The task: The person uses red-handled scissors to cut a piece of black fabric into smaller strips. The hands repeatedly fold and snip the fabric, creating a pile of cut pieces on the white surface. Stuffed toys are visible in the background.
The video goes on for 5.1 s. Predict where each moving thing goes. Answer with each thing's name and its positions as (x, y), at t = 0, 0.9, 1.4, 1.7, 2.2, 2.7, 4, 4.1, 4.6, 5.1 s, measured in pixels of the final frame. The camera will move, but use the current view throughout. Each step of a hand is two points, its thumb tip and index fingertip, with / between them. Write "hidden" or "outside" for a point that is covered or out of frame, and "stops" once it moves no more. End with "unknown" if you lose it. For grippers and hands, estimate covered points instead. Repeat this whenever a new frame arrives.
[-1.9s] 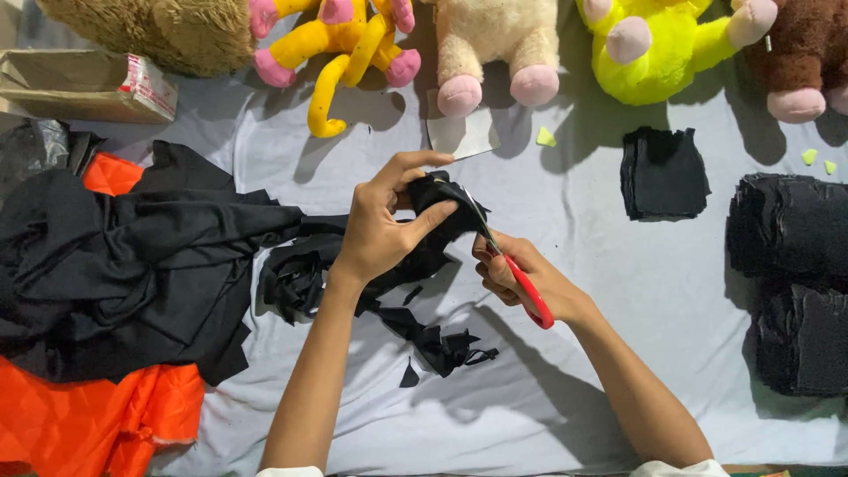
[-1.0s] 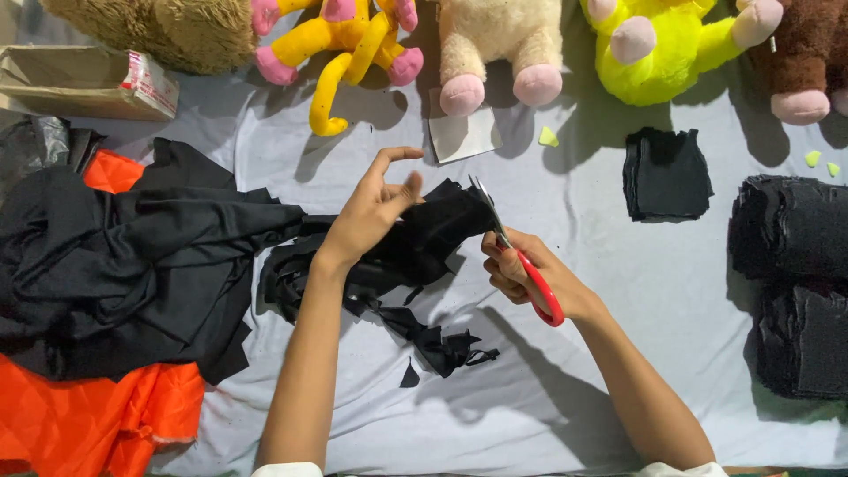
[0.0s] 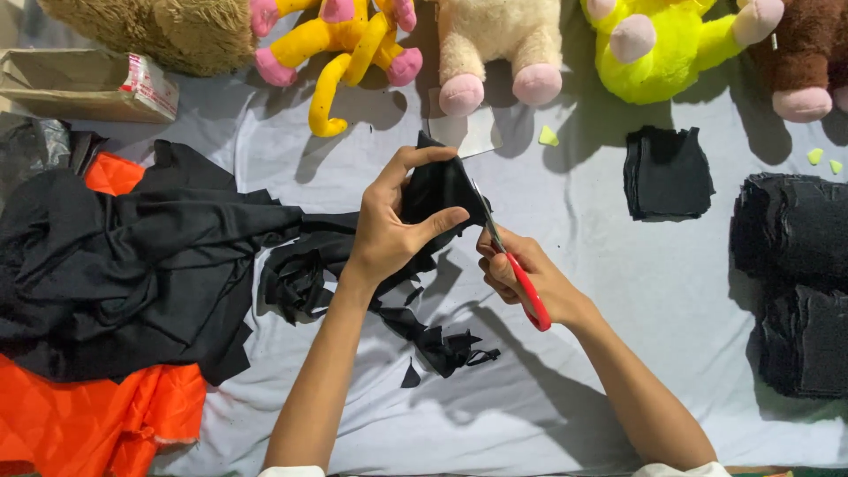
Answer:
black fabric piece: (436, 199) (434, 201) (436, 195) (444, 198) (446, 199) (446, 198) (451, 203) (450, 202) (454, 203) (457, 205)
left hand: (469, 218)/(454, 157) (449, 205)/(451, 154) (462, 198)/(455, 146) (468, 204)/(461, 146) (474, 210)/(464, 149) (476, 215)/(464, 148) (479, 222)/(471, 152) (479, 222)/(471, 153) (481, 224)/(474, 151) (486, 227)/(479, 155)

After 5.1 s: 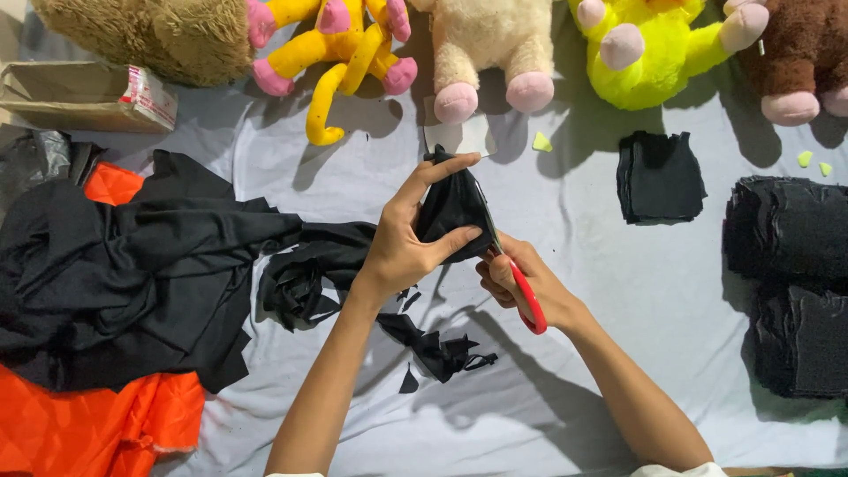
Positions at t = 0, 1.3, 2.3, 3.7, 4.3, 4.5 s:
red-handled scissors: (509, 262) (512, 261) (514, 259) (510, 256) (527, 237) (527, 226)
left hand: (481, 230)/(472, 160) (485, 233)/(478, 159) (492, 239)/(486, 163) stops
right hand: (497, 258)/(485, 276) (499, 251)/(477, 270) (501, 243)/(484, 265) (493, 250)/(483, 264) (495, 225)/(497, 218) (495, 222)/(512, 208)

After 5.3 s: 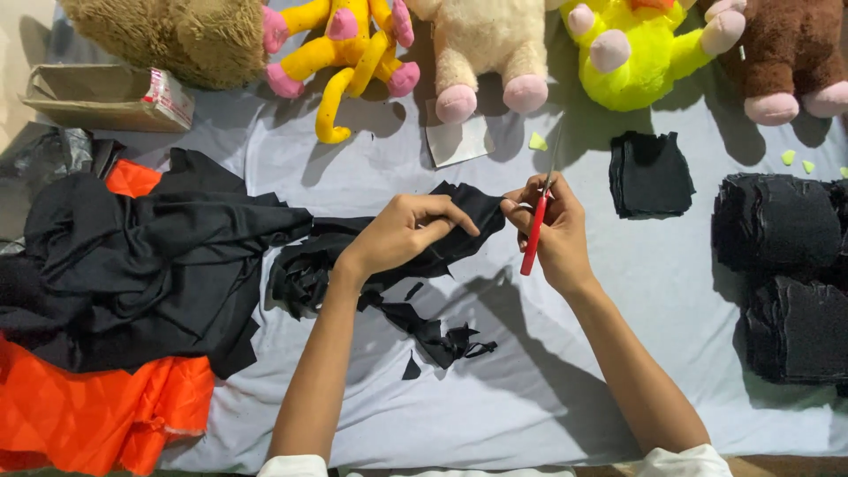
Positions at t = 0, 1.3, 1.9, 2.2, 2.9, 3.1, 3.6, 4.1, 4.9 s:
red-handled scissors: (539, 212) (532, 219) (519, 230) (510, 233) (541, 227) (532, 253) (497, 259) (495, 260) (497, 252)
black fabric piece: (450, 228) (445, 239) (442, 238) (446, 240) (435, 210) (423, 199) (428, 202) (437, 216) (444, 221)
left hand: (449, 223)/(473, 228) (452, 252)/(450, 233) (455, 232)/(459, 222) (452, 235)/(470, 225) (458, 216)/(451, 230) (447, 198)/(446, 215) (451, 194)/(441, 230) (459, 206)/(446, 238) (471, 215)/(456, 242)
right hand: (505, 203)/(531, 195) (491, 233)/(529, 213) (482, 242)/(508, 224) (476, 250)/(498, 228) (508, 222)/(533, 212) (513, 258)/(510, 251) (492, 249)/(467, 276) (486, 256)/(465, 263) (481, 244)/(472, 258)

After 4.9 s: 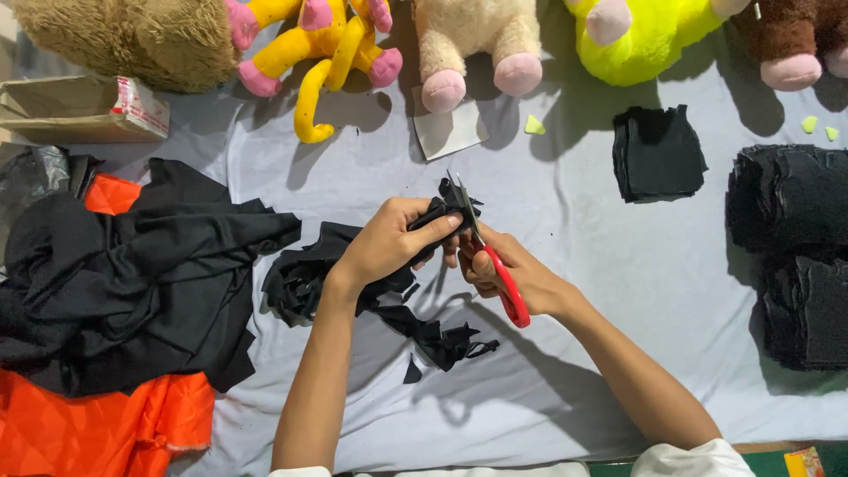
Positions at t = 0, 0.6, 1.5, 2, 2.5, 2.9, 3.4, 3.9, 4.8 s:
red-handled scissors: (490, 254) (507, 224) (514, 222) (514, 222) (518, 224) (507, 252) (502, 267) stops
left hand: (461, 216)/(446, 246) (460, 246)/(446, 258) (423, 208)/(435, 223) (464, 237)/(460, 201) (461, 239)/(463, 200) (443, 233)/(445, 188) (444, 243)/(447, 192) (443, 251)/(452, 199) (445, 253)/(454, 198)
right hand: (472, 249)/(465, 260) (466, 233)/(501, 221) (470, 230)/(507, 216) (466, 226)/(504, 215) (477, 232)/(514, 219) (486, 251)/(487, 256) (481, 273)/(483, 276) (479, 275)/(488, 284) (475, 269)/(493, 284)

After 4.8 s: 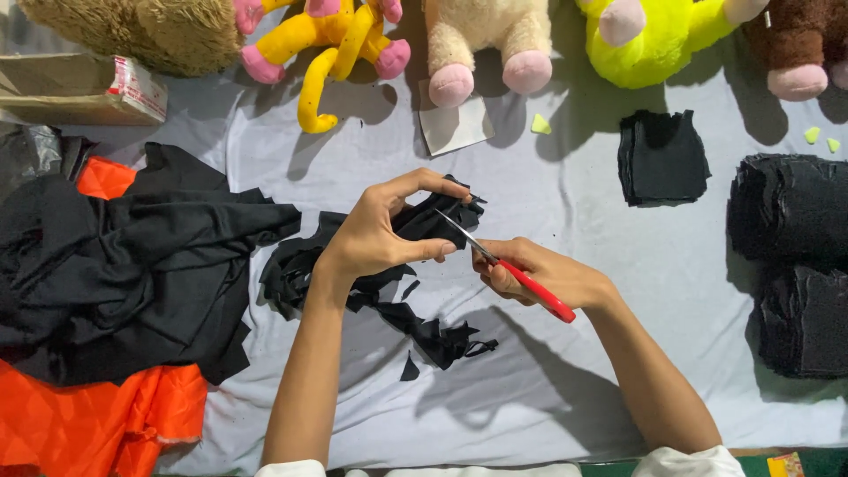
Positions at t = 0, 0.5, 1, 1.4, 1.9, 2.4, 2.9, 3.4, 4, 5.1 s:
black fabric piece: (429, 223) (430, 222) (429, 223) (426, 221) (428, 224) (429, 227) (431, 229) (432, 228) (433, 228) (442, 237)
left hand: (452, 250)/(463, 195) (454, 250)/(465, 195) (453, 250)/(464, 194) (449, 225)/(465, 195) (453, 244)/(465, 195) (452, 250)/(470, 200) (457, 252)/(472, 199) (461, 252)/(473, 198) (462, 251)/(474, 199) (455, 236)/(473, 195)

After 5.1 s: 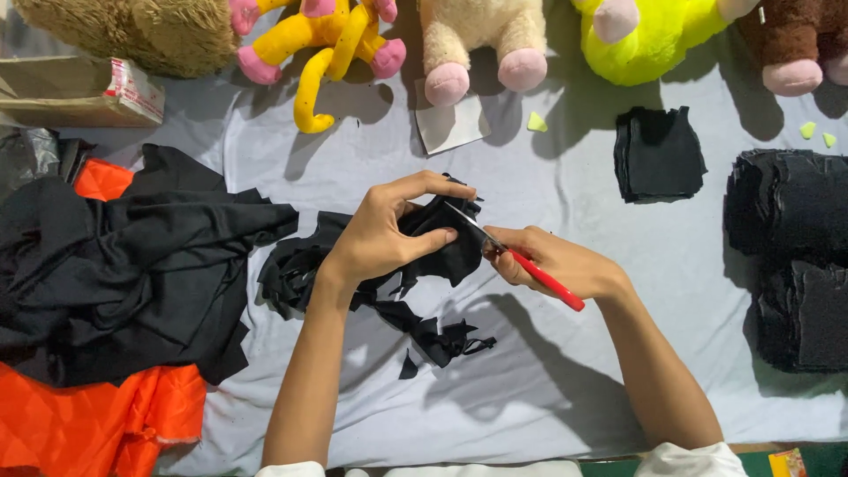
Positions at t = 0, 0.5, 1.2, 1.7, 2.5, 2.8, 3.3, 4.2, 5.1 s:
black fabric piece: (441, 236) (434, 234) (436, 237) (430, 228) (428, 231) (435, 236) (442, 236) (450, 231) (463, 226)
left hand: (454, 235)/(471, 194) (448, 235)/(474, 192) (450, 240)/(473, 189) (453, 233)/(471, 181) (454, 234)/(469, 182) (460, 241)/(476, 188) (469, 243)/(485, 187) (479, 234)/(486, 171) (496, 221)/(482, 140)
right hand: (486, 249)/(506, 274) (498, 254)/(525, 274) (489, 257)/(508, 278) (499, 243)/(517, 270) (502, 260)/(518, 281) (489, 259)/(503, 279) (492, 253)/(510, 277) (494, 242)/(503, 271) (495, 231)/(486, 257)

